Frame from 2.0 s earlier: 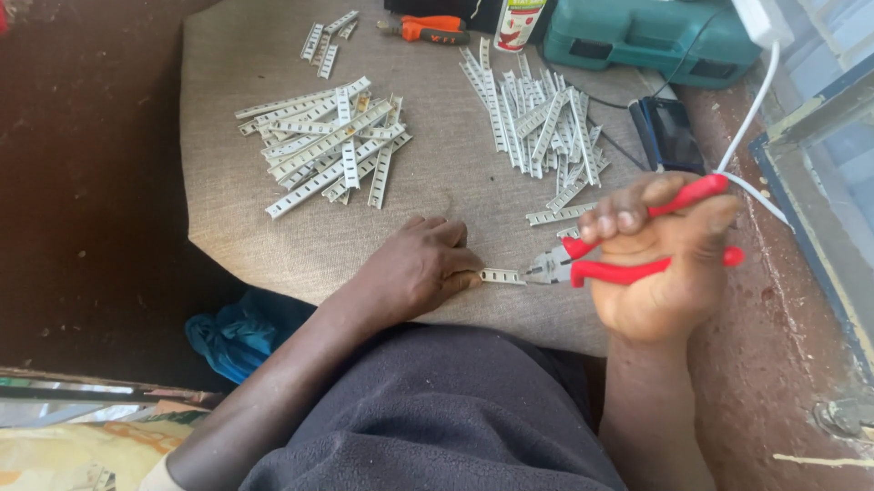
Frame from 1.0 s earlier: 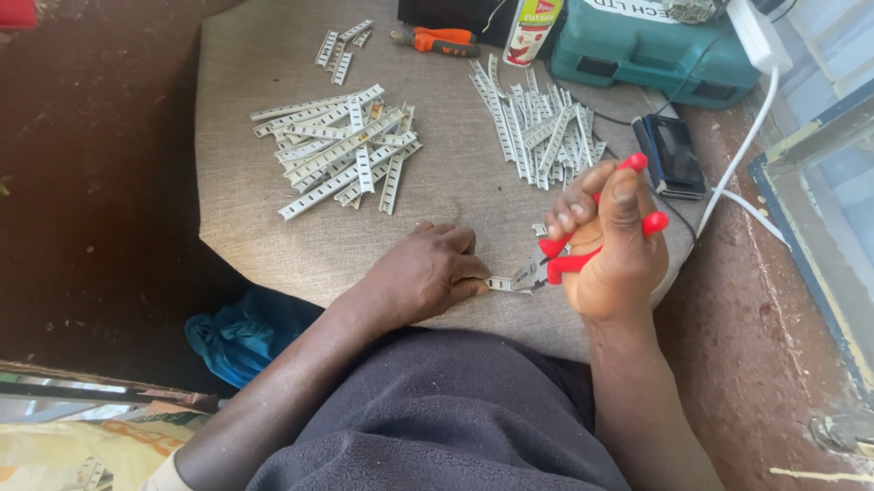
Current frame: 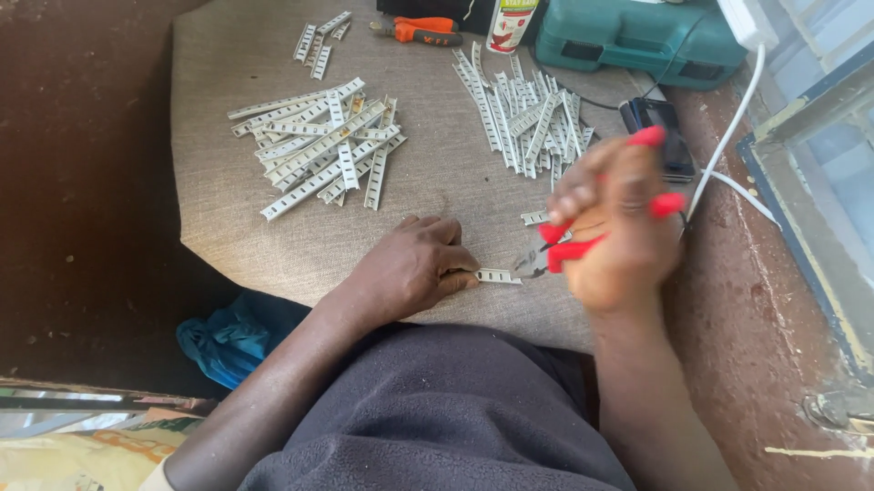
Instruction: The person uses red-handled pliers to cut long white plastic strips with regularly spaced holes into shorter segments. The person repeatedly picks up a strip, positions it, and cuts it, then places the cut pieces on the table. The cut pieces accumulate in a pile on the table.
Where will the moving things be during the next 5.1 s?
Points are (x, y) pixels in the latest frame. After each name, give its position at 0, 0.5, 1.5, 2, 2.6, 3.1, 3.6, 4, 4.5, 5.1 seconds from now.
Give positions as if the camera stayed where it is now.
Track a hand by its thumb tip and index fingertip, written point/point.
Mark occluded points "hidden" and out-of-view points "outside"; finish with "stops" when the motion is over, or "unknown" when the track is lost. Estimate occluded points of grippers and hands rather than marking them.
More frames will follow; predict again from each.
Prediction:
red-handled pliers: (574, 241) (594, 231) (629, 258) (634, 293) (619, 316) (610, 307) (582, 297) (553, 296) (553, 292) (542, 300)
white slotted plastic strip: (482, 276) (482, 274) (481, 261) (460, 259) (460, 239) (439, 238) (450, 250) (461, 246) (468, 245) (469, 247)
left hand: (479, 284)/(473, 272) (481, 285)/(476, 270) (475, 262)/(461, 265) (478, 272)/(467, 255) (456, 246)/(471, 223) (458, 255)/(461, 250) (475, 264)/(455, 258) (480, 258)/(451, 266) (478, 260)/(450, 269) (478, 264)/(449, 277)
right hand: (631, 164)/(592, 175) (669, 151)/(623, 165) (731, 207)/(683, 191) (709, 268)/(737, 268) (654, 348)/(663, 320) (621, 365)/(599, 333) (569, 352)/(561, 310) (550, 354)/(540, 316) (550, 350)/(552, 296) (546, 342)/(539, 310)

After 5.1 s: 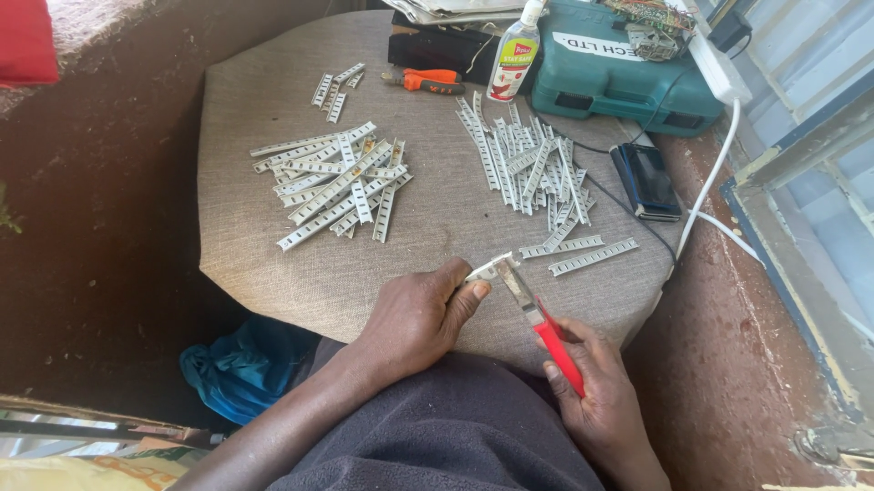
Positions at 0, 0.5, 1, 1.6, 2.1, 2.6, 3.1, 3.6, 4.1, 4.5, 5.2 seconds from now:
red-handled pliers: (542, 326) (544, 327) (553, 332) (558, 332) (549, 339) (549, 343) (561, 351) (572, 342) (570, 344) (606, 330) (567, 346)
white slotted plastic strip: (475, 274) (478, 276) (483, 284) (503, 277) (508, 283) (508, 293) (496, 298) (501, 286) (496, 288) (551, 257) (430, 244)
left hand: (483, 290)/(456, 302) (487, 292)/(455, 306) (491, 300)/(460, 305) (508, 296)/(502, 269) (512, 302)/(485, 292) (512, 308)/(482, 300) (518, 327)/(513, 266) (506, 296)/(454, 308) (521, 309)/(449, 308) (493, 301)/(476, 225) (419, 222)/(451, 234)
right hand: (547, 366)/(540, 336) (546, 355)/(566, 304) (546, 356)/(561, 311) (547, 352)/(568, 312) (535, 369)/(536, 325) (531, 382)/(531, 328) (543, 378)/(553, 336) (552, 371)/(561, 335) (551, 363)/(570, 327) (563, 363)/(578, 332) (551, 381)/(550, 374)

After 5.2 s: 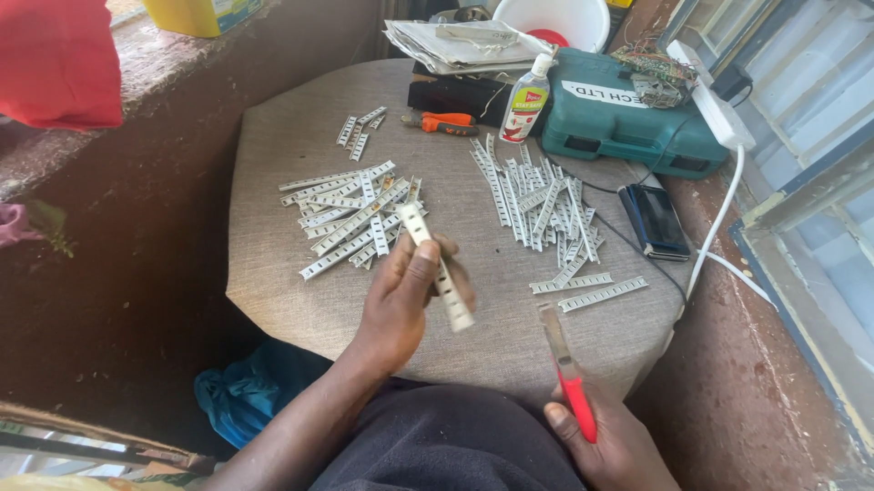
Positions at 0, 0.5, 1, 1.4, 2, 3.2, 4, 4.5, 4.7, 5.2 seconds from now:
red-handled pliers: (568, 372) (559, 355) (557, 358) (554, 363) (557, 364) (551, 363) (540, 360) (528, 354) (569, 361) (565, 365)
white slotted plastic strip: (436, 267) (501, 308) (503, 318) (504, 327) (503, 331) (511, 312) (496, 306) (475, 301) (496, 304) (491, 307)
left hand: (426, 247)/(455, 258) (499, 323)/(479, 347) (499, 334)/(472, 347) (500, 340)/(490, 345) (499, 345)/(488, 347) (510, 319)/(479, 311) (500, 289)/(464, 300) (484, 310)/(452, 302) (489, 322)/(453, 297) (492, 321)/(439, 316)
right hand: (552, 407)/(551, 401) (553, 383)/(580, 326) (549, 377)/(584, 320) (545, 377)/(578, 319) (546, 374)/(574, 318) (534, 384)/(553, 334) (518, 409)/(525, 354) (513, 398)/(526, 336) (545, 380)/(570, 334) (546, 381)/(567, 339)

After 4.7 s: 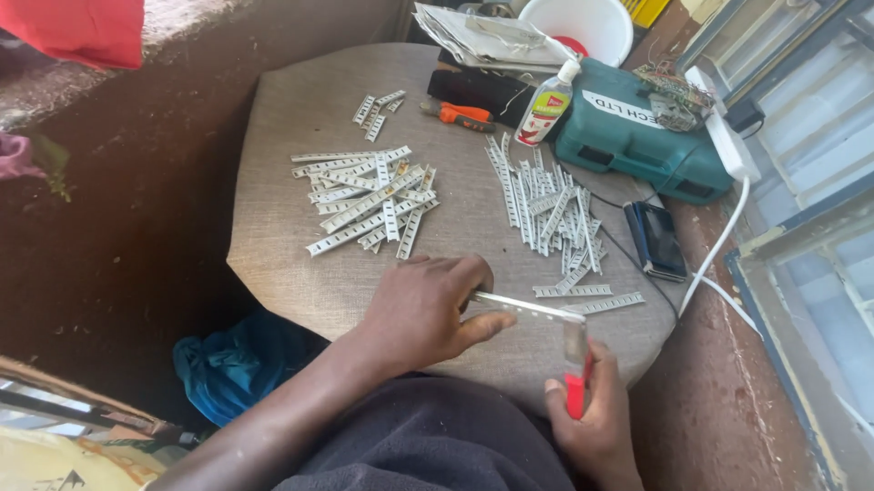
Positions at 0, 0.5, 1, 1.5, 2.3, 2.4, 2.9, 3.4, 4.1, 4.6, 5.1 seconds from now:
red-handled pliers: (576, 368) (571, 371) (571, 375) (580, 371) (569, 350) (571, 351) (633, 347) (653, 359) stops
white slotted plastic strip: (515, 304) (510, 307) (516, 311) (525, 305) (391, 184) (362, 166) hidden hidden hidden hidden hidden
white slotted plastic strip: (572, 289) (572, 289) (572, 289) (572, 289) (572, 289) (572, 289) (572, 289) (579, 299) (505, 299) (505, 289) (510, 282)
left hand: (516, 321)/(479, 292) (520, 320)/(463, 310) (532, 330)/(468, 309) (507, 332)/(501, 267) (374, 194)/(372, 184) (366, 185)/(369, 174) (426, 220)/(444, 194) (585, 316)/(564, 297) (490, 319)/(483, 292) (486, 287)/(484, 284) (456, 264)/(476, 242)
right hand: (551, 384)/(579, 341) (550, 385)/(575, 346) (552, 381)/(577, 354) (554, 380)/(582, 340) (563, 382)/(583, 322) (564, 383)/(584, 324) (596, 382)/(589, 351) (611, 386)/(600, 352) (610, 381)/(604, 351) (609, 384)/(604, 356) (607, 385)/(610, 342)

